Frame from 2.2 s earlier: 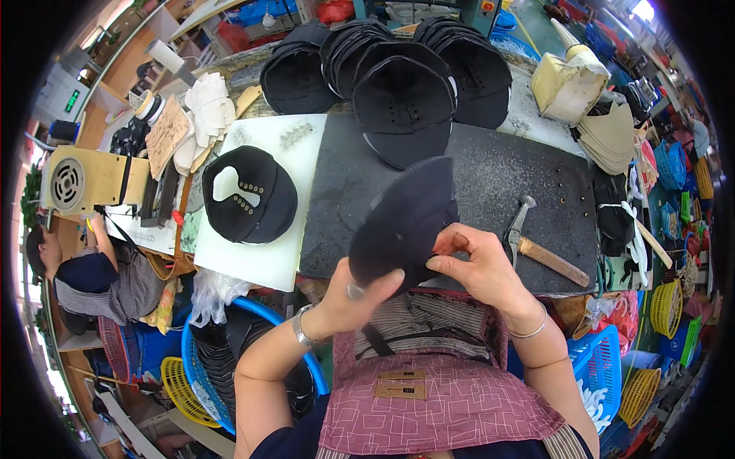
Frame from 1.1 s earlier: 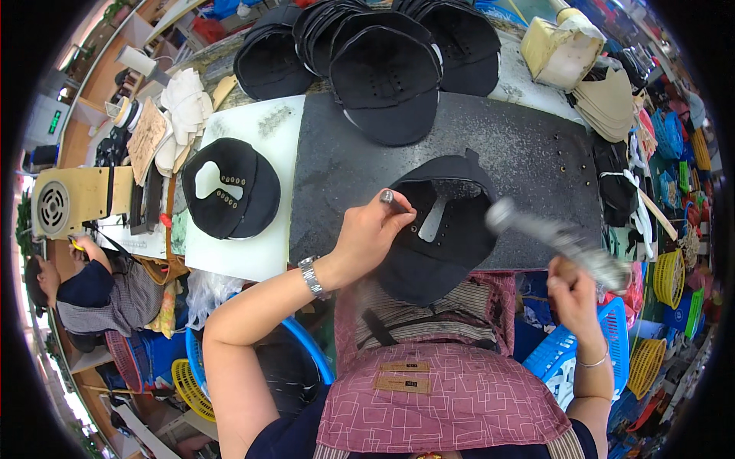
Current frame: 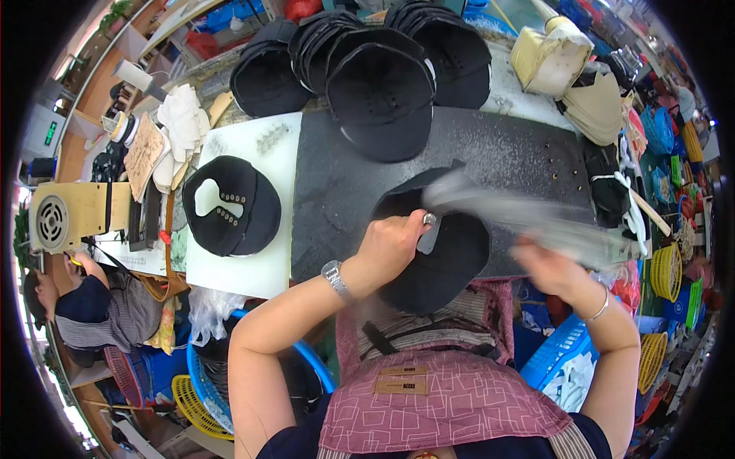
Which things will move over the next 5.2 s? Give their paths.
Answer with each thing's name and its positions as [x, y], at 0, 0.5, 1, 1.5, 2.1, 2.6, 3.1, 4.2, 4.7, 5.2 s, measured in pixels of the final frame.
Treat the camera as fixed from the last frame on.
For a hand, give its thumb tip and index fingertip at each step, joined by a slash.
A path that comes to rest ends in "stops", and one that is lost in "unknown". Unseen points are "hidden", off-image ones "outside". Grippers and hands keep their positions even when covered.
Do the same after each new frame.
hammer with wooden handle: [534, 229] [520, 225] [510, 221] [516, 265] [505, 280] [518, 262] [529, 262] [583, 217] [532, 256] [662, 277]
metal punch: [427, 220] [431, 214] [405, 185] [409, 185] [407, 233] [434, 241] hidden [425, 201] [429, 191] [449, 204]
left hand: [418, 226]/[413, 218] [426, 217]/[419, 211] [418, 198]/[414, 197] [417, 202]/[411, 198] [419, 240]/[419, 238] [432, 255]/[429, 249] [441, 246]/[433, 242] [438, 215]/[435, 217] [440, 205]/[436, 206] [448, 216]/[446, 210]
right hand: [512, 252]/[518, 242] [520, 244]/[525, 236] [512, 252]/[515, 240] [515, 285]/[516, 265] [504, 302]/[515, 294] [517, 280]/[524, 269] [534, 279]/[540, 271] [555, 254]/[556, 249] [525, 280]/[528, 258] [556, 268]/[560, 264]

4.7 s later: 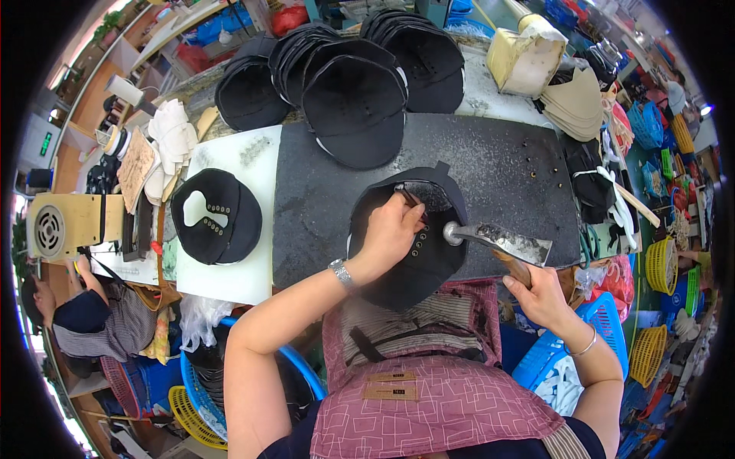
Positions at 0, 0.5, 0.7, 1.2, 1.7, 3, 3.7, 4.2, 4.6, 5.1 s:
hammer with wooden handle: [510, 255] [649, 268] [501, 252] [549, 222] [558, 219] [403, 285] [473, 247] [483, 232] [611, 191] [628, 176]
metal punch: [405, 194] [426, 206] [407, 193] [414, 191] [436, 209] [331, 103] [346, 213] [362, 214] [374, 215] [366, 203]
black shoe upper: [354, 109] [354, 109] [354, 109] [354, 109] [354, 109] [371, 110] [392, 223] stops
left hand: [417, 207]/[414, 209] [425, 218]/[423, 212] [417, 213]/[413, 207] [422, 207]/[421, 203] [431, 214]/[427, 209] [349, 114]/[343, 119] [361, 223]/[363, 219] [376, 233]/[371, 227] [371, 222]/[368, 218] [372, 212]/[367, 210]
right hand: [505, 279]/[508, 257] [534, 265]/[539, 261] [504, 268]/[515, 268] [526, 263]/[531, 267] [515, 256]/[517, 255] [431, 285]/[410, 258] [474, 268]/[475, 249] [463, 259]/[465, 241] [492, 215]/[492, 218] [498, 207]/[496, 206]

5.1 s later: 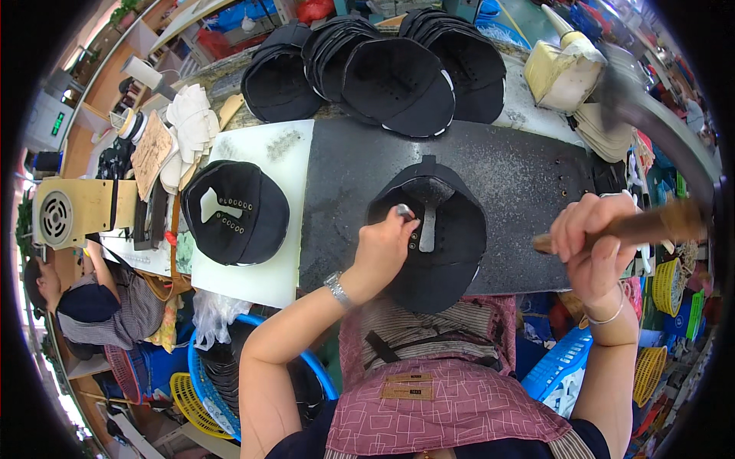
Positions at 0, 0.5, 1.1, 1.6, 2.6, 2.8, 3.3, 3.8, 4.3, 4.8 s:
hammer with wooden handle: [660, 218] [617, 187] [523, 213] [535, 238] [593, 233] [551, 236] [549, 246] stops
metal punch: [404, 212] [404, 199] [413, 192] [422, 179] [409, 196] [454, 236] hidden hidden hidden hidden
black shoe upper: [427, 236] [427, 236] [427, 236] [427, 236] [433, 231] [436, 227] [419, 216] [405, 248] [418, 259] [431, 208]
small metal eyelet: hidden hidden hidden hidden hidden hidden hidden [509, 237] [457, 235] hidden
left hand: [410, 222]/[405, 219] [414, 211]/[407, 208] [417, 203]/[412, 199] [424, 200]/[416, 192] [419, 203]/[424, 202] [465, 241]/[453, 221] [467, 245]/[451, 211] [373, 226]/[401, 198] [391, 255]/[421, 220] [431, 267]/[434, 247]
right hand: [551, 240]/[545, 236] [543, 235]/[546, 230] [514, 247]/[528, 243] [520, 268]/[525, 254] [558, 249]/[562, 238] [550, 264]/[560, 246] [558, 194]/[567, 194] [514, 233]/[511, 230] [454, 243]/[459, 235] [455, 232]/[468, 205]

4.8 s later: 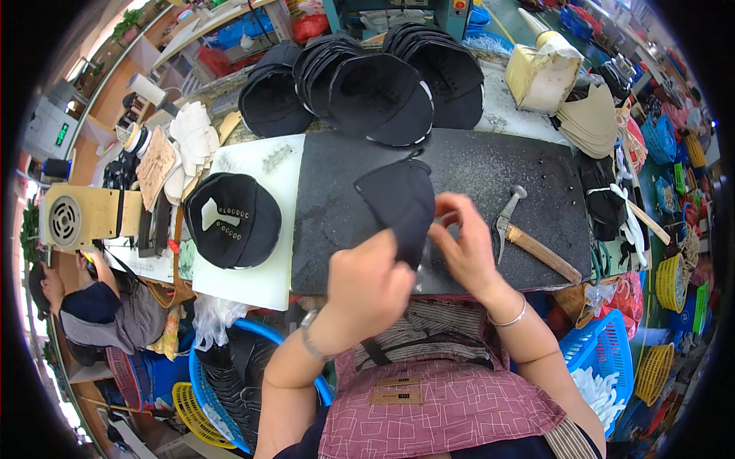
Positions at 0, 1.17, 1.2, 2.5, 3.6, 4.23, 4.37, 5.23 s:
hammer with wooden handle: [521, 239] [475, 266] [474, 266] [522, 214] [482, 233] [491, 236] [499, 223] [497, 269]
metal punch: hidden [399, 226] [399, 221] [418, 210] [385, 214] [385, 224] [390, 230] [351, 207]
black shoe upper: [401, 209] [402, 249] [401, 249] [400, 242] stops
left hand: [401, 262]/[404, 243] [408, 232]/[406, 228] [408, 230]/[405, 225] [416, 221]/[412, 215] [403, 225]/[399, 222] [398, 234]/[395, 234] [402, 240]/[398, 239] [413, 262]/[406, 257]
right hand: [428, 231]/[438, 204] [489, 295]/[494, 285] [487, 295]/[492, 285] [520, 258]/[523, 243] [486, 260]/[497, 253] [491, 269]/[498, 259] [505, 259]/[511, 257] [482, 295]/[483, 273]

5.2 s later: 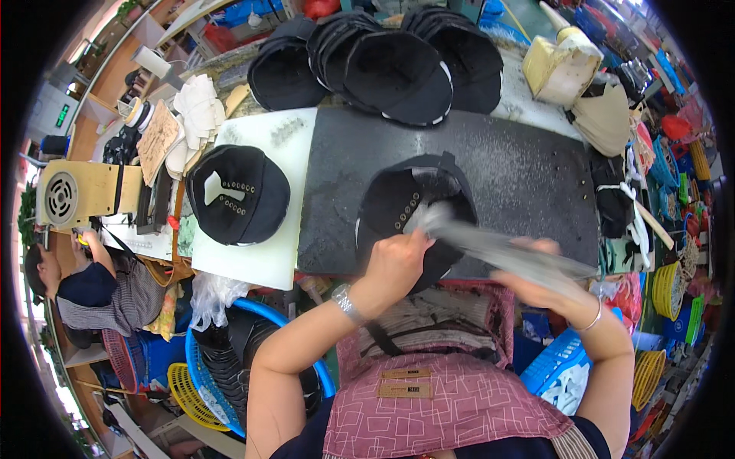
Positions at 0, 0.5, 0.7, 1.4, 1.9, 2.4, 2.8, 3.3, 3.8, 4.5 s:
hammer with wooden handle: [517, 255] [472, 123] [419, 122] [496, 303] [482, 251] [491, 229] [627, 220] [632, 202] [529, 188] [523, 235]
metal punch: [367, 185] [345, 169] [357, 182] [391, 217] [401, 213] [411, 209] [419, 206] [418, 194] [412, 185] [437, 188]
black shoe upper: [416, 224] [388, 232] [241, 222] [227, 218] stops
black shoe upper: [399, 78] [399, 78] [393, 73] [428, 228] stops
left hand: [426, 245]/[420, 240] [345, 183]/[338, 180] [199, 205]/[192, 209] [401, 229]/[399, 226] [414, 240]/[409, 234] [420, 230]/[414, 224] [416, 214]/[411, 212] [416, 207]/[412, 200] [416, 194]/[415, 190] [445, 201]/[444, 197]
right hand: [496, 282]/[498, 259] [496, 134]/[486, 112] [452, 118]/[438, 108] [502, 298]/[495, 280] [492, 261]/[501, 247] [477, 253]/[485, 238] [563, 238]/[551, 225] [596, 230]/[560, 218] [520, 224]/[522, 208] [524, 267]/[530, 260]

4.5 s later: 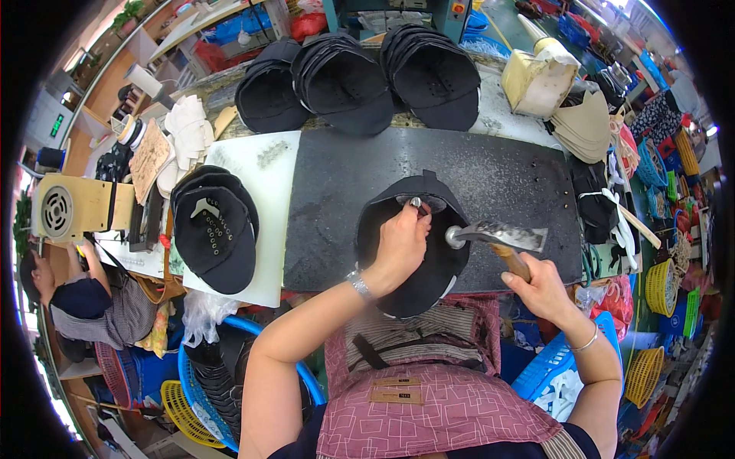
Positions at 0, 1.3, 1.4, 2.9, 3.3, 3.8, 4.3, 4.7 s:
hammer with wooden handle: [503, 247] [512, 228] [587, 227] [509, 264] [486, 292] [513, 259] [368, 37] [317, 54]
metal punch: [417, 204] [418, 216] [420, 220] hidden [410, 243] [411, 238] [221, 201] [208, 199]
black shoe upper: [412, 246] [412, 246] [412, 246] [412, 246] [412, 246] [412, 246] [268, 275] [225, 227]
left hand: [425, 217]/[424, 213] [424, 228]/[421, 223] [425, 231]/[422, 225] [437, 255]/[431, 249] [419, 253]/[417, 250] [423, 252]/[418, 245] [245, 225]/[242, 220] [205, 210]/[200, 200]
right hand: [505, 278]/[511, 271] [506, 255]/[509, 240] [540, 267]/[536, 253] [514, 290]/[510, 280] [490, 314]/[500, 306] [503, 284]/[506, 273] [384, 60]/[385, 37] [340, 51]/[326, 38]

